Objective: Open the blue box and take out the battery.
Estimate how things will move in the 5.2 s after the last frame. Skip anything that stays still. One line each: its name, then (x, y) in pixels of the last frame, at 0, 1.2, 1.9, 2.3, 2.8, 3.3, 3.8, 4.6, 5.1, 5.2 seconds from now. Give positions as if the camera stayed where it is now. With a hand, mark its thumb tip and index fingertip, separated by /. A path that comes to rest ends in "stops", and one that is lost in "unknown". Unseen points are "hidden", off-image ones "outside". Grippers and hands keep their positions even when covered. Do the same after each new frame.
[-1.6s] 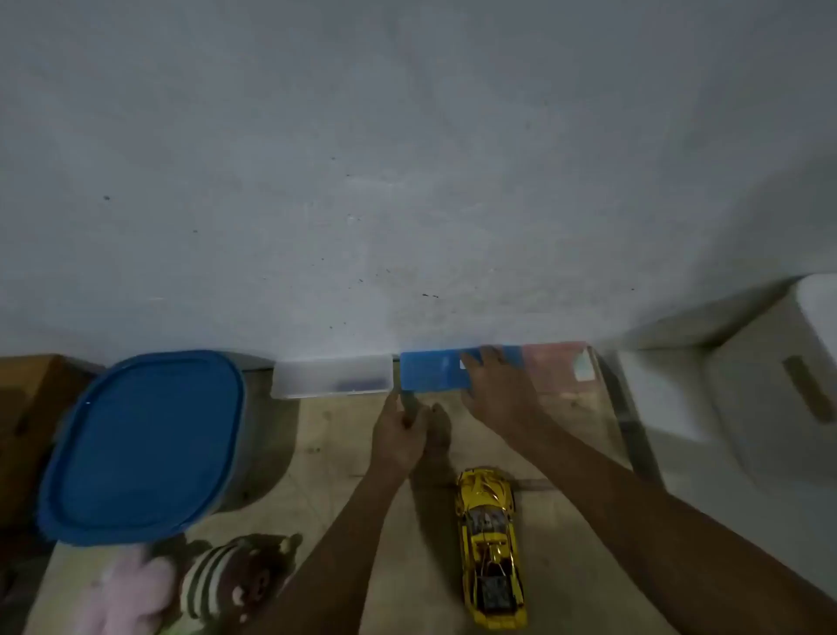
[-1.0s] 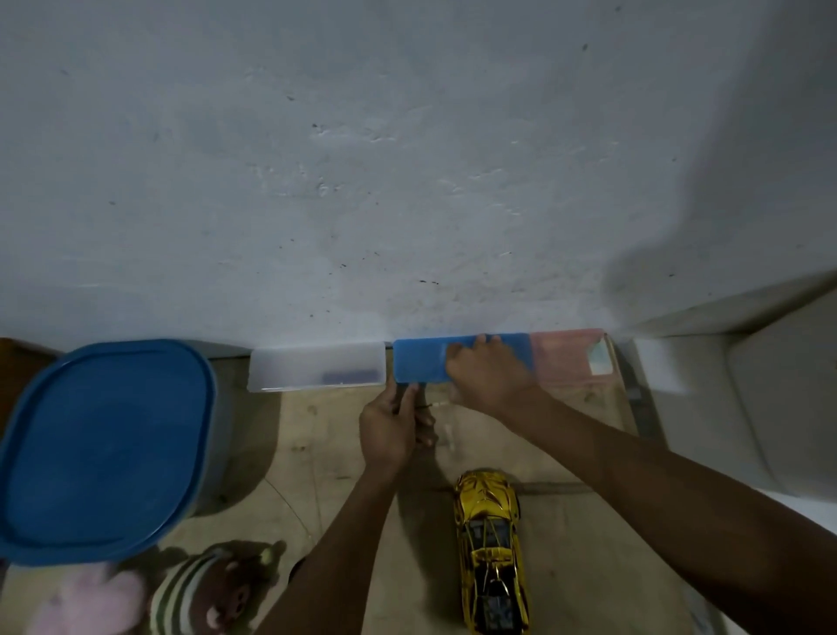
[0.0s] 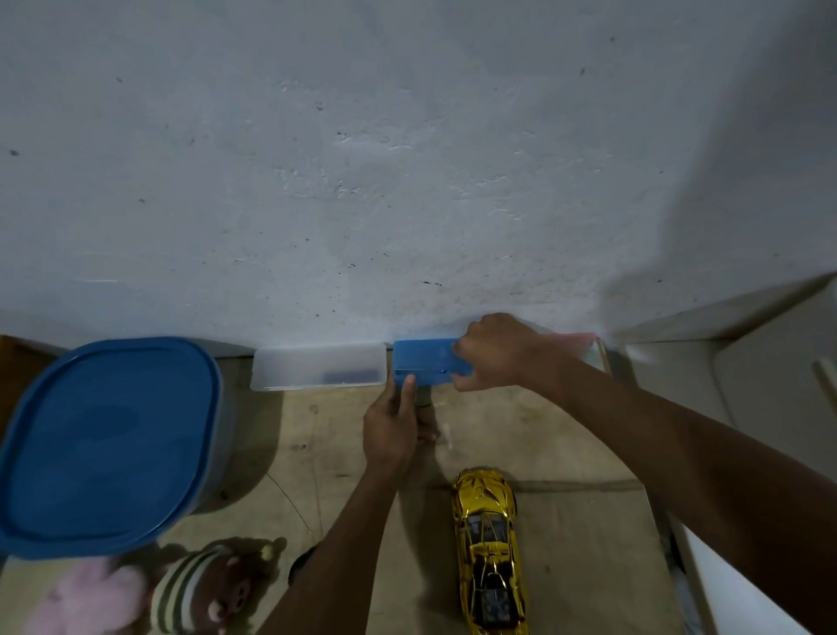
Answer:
blue and white AA battery: hidden (441, 379) (441, 379) (441, 379) (441, 379) (441, 379) (441, 371) (459, 396) (447, 416) (448, 416)
blue and white AA battery: hidden (467, 373) (467, 373) (467, 373) (467, 376) (451, 360) hidden hidden (451, 407) (453, 405)
blue and white AA battery: hidden (496, 383) (489, 378) (469, 377) hidden hidden hidden hidden hidden (453, 394)
left hand: (411, 379)/(418, 375) (399, 396)/(397, 382) (398, 394)/(400, 383) (400, 394)/(403, 382) (400, 394)/(405, 382) (398, 393)/(407, 384) (398, 392)/(407, 384) (398, 387)/(400, 377) (397, 390)/(403, 383) (395, 390)/(407, 388)
right hand: (449, 375)/(460, 348) (496, 355)/(496, 355) (482, 376)/(487, 362) (469, 376)/(474, 367) (493, 374)/(488, 372) (451, 366)/(462, 366) (436, 368)/(455, 369) (449, 394)/(464, 381) (452, 414)/(444, 386) (455, 411)/(450, 391)

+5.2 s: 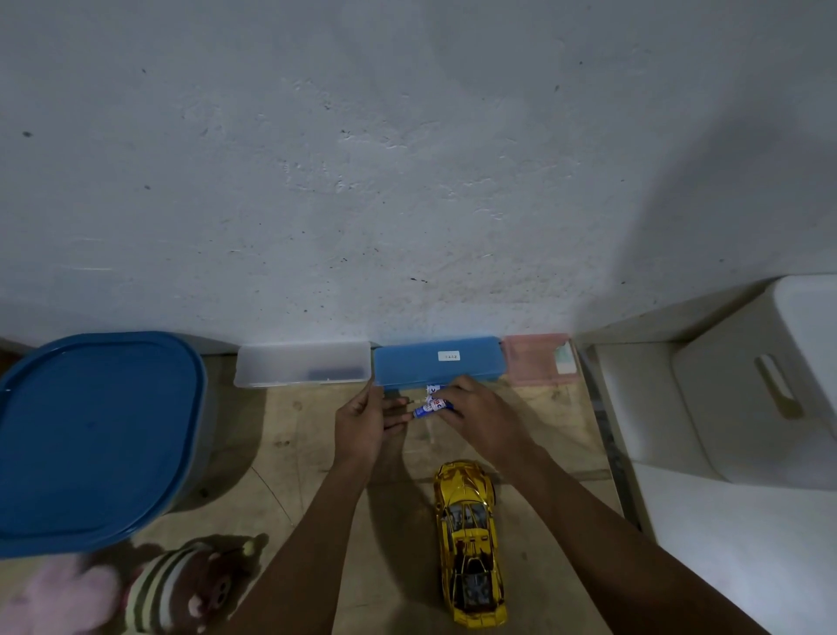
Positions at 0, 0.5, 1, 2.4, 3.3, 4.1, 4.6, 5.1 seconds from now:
left hand: (379, 386)/(390, 385) (384, 381)/(386, 374) (385, 379)/(384, 376) (349, 384)/(342, 387) (276, 387)/(277, 382) (272, 378)/(267, 383) (276, 390)/(266, 388) (272, 393)/(245, 394)
right hand: (437, 406)/(432, 387) (442, 423)/(442, 398) (450, 401)/(461, 369) (435, 385)/(447, 350) (315, 376)/(311, 353) (313, 343)/(321, 343) (315, 353)/(315, 344) (308, 389)/(318, 385)

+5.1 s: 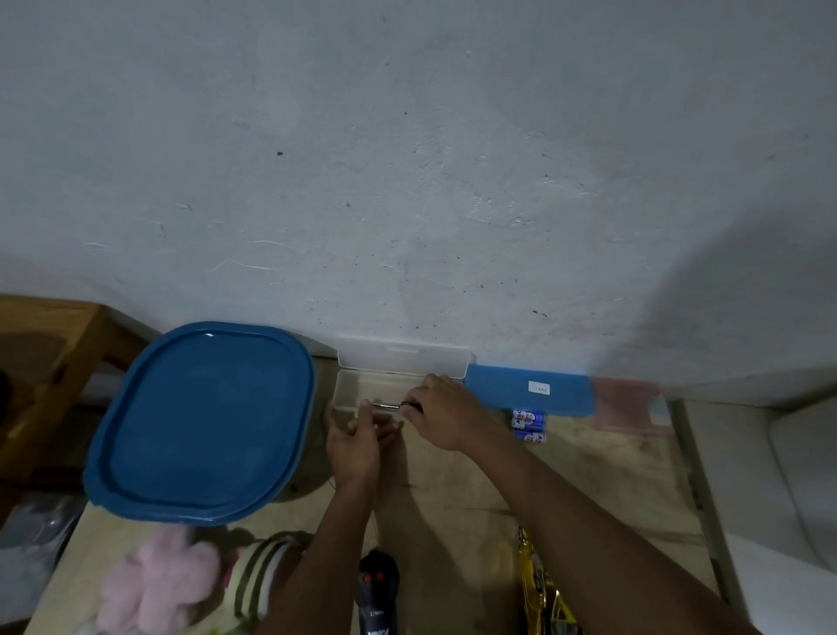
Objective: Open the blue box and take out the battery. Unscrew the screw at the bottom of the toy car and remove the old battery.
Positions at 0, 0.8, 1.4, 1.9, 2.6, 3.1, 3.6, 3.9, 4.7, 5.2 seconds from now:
black-handled screwdriver: (409, 406) (539, 450) (609, 511) (643, 537) (671, 584) (671, 584) (671, 584) (630, 536) (646, 594) (635, 597)
gold toy car: (543, 593) (543, 593) (554, 576) (537, 572) (527, 563) (529, 572) (538, 580) (528, 571) (504, 525) (497, 523)
black battery cover: hidden hidden hidden hidden hidden hidden hidden (538, 575) (513, 534) (508, 534)
left hand: (364, 402)/(334, 399) (387, 412)/(344, 409) (616, 598)/(522, 503) (559, 582)/(530, 521) (507, 533)/(533, 526) (511, 540)/(533, 540) (514, 551)/(537, 541) (513, 548)/(535, 539) (494, 515)/(502, 476) (481, 512)/(497, 480)
right hand: (400, 405)/(405, 401) (522, 449)/(518, 437) (601, 516)/(600, 502) (614, 513)/(611, 497) (550, 551)/(542, 507) (540, 559)/(525, 528) (541, 551)/(533, 548) (612, 525)/(623, 503) (616, 551)/(609, 569) (607, 549)/(596, 564)

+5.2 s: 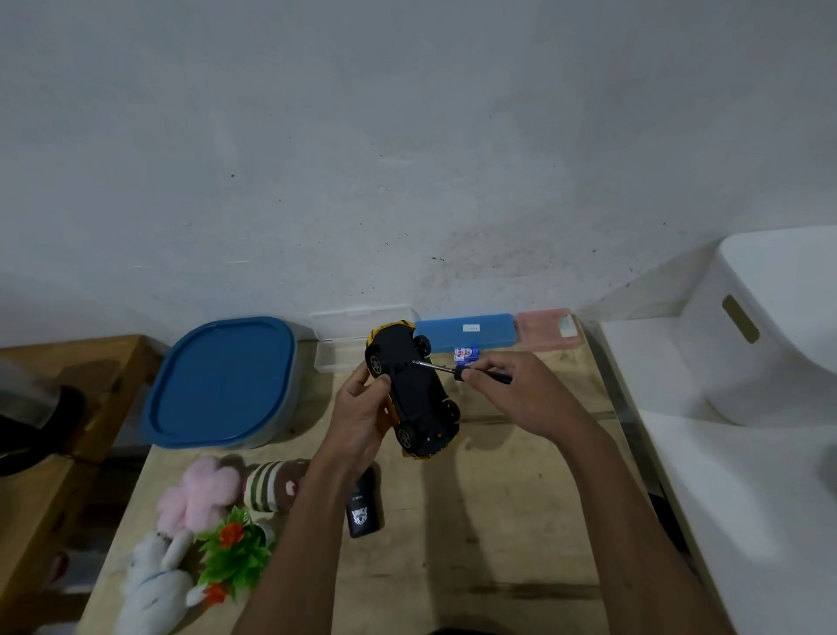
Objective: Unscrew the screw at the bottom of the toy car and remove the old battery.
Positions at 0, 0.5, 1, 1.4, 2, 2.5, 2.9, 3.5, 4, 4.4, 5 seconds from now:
black-handled screwdriver: (462, 373) (463, 371) (466, 369) (467, 363) (457, 359) (456, 355) stops
left hand: (395, 377)/(402, 355) (398, 381)/(402, 354) (400, 379)/(407, 355) (401, 378)/(406, 352) (396, 387)/(401, 359) (394, 374)/(399, 355) (392, 380)/(396, 353) (399, 387)/(405, 361) (393, 380)/(395, 351) (399, 376)/(393, 331) (398, 381)/(392, 337)
right hand: (464, 369)/(460, 381) (463, 365)/(462, 382) (465, 365)/(463, 372) (466, 362)/(461, 359) (456, 353)/(448, 352) (456, 347)/(461, 359) (449, 342)/(452, 344) (464, 342)/(450, 333) (454, 333)/(461, 349) (461, 342)/(471, 342) (465, 345)/(469, 339)

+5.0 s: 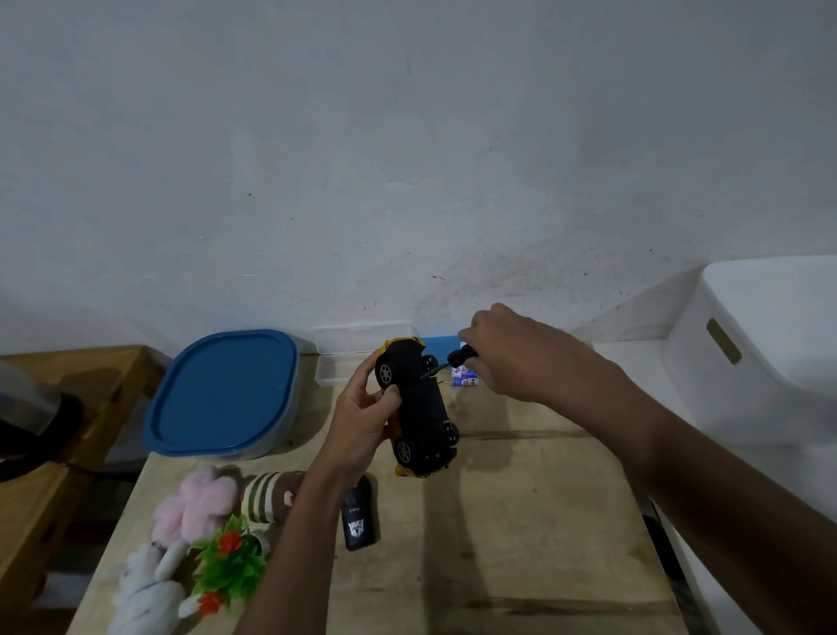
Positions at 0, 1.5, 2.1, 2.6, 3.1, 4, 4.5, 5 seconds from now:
right hand: (467, 356)/(471, 351) (456, 349)/(473, 339) (467, 346)/(441, 335) (451, 346)/(458, 340) (462, 346)/(484, 342) (461, 352)/(464, 352) (457, 354)/(467, 347) (457, 358)/(447, 344)

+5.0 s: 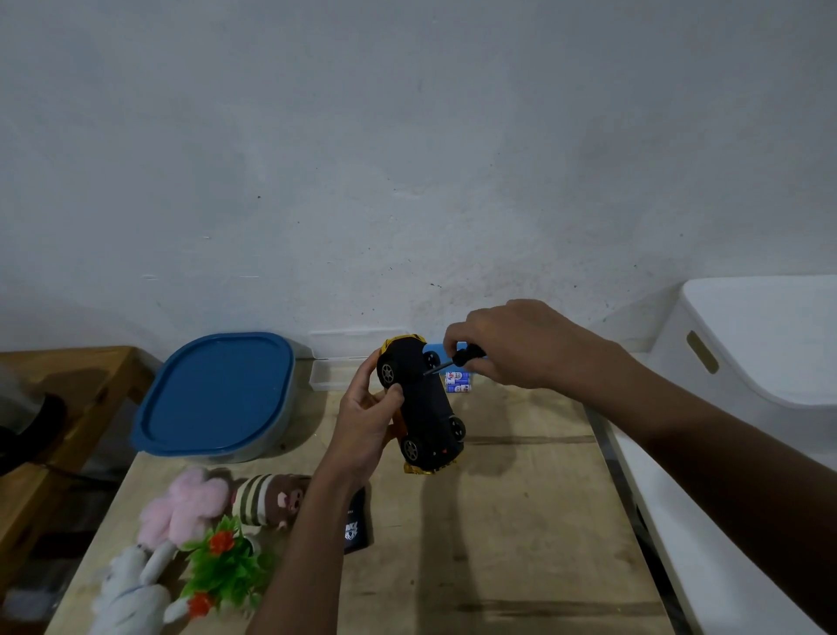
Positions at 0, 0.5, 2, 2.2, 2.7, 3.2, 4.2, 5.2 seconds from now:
black-handled screwdriver: (460, 359) (464, 360) (540, 447) (533, 451) (540, 447) stops
gold toy car: (420, 403) (419, 405) (413, 420) (418, 424) (426, 425) (428, 426) (408, 429) (408, 454)
black battery cover: (426, 402) (424, 403) (512, 466) stops
left hand: (404, 389)/(392, 348) (404, 390)/(390, 349) (396, 402)/(400, 384) (403, 404)/(405, 386) (410, 407)/(409, 385) (412, 405)/(409, 385) (405, 379)/(428, 390) (409, 405)/(429, 418)
right hand: (457, 358)/(447, 344) (463, 362)/(452, 349) (513, 455)/(536, 473) (511, 455)/(521, 467) (531, 445)/(535, 440) (533, 420)/(545, 414) (437, 409)/(427, 393) (448, 432)/(420, 409)

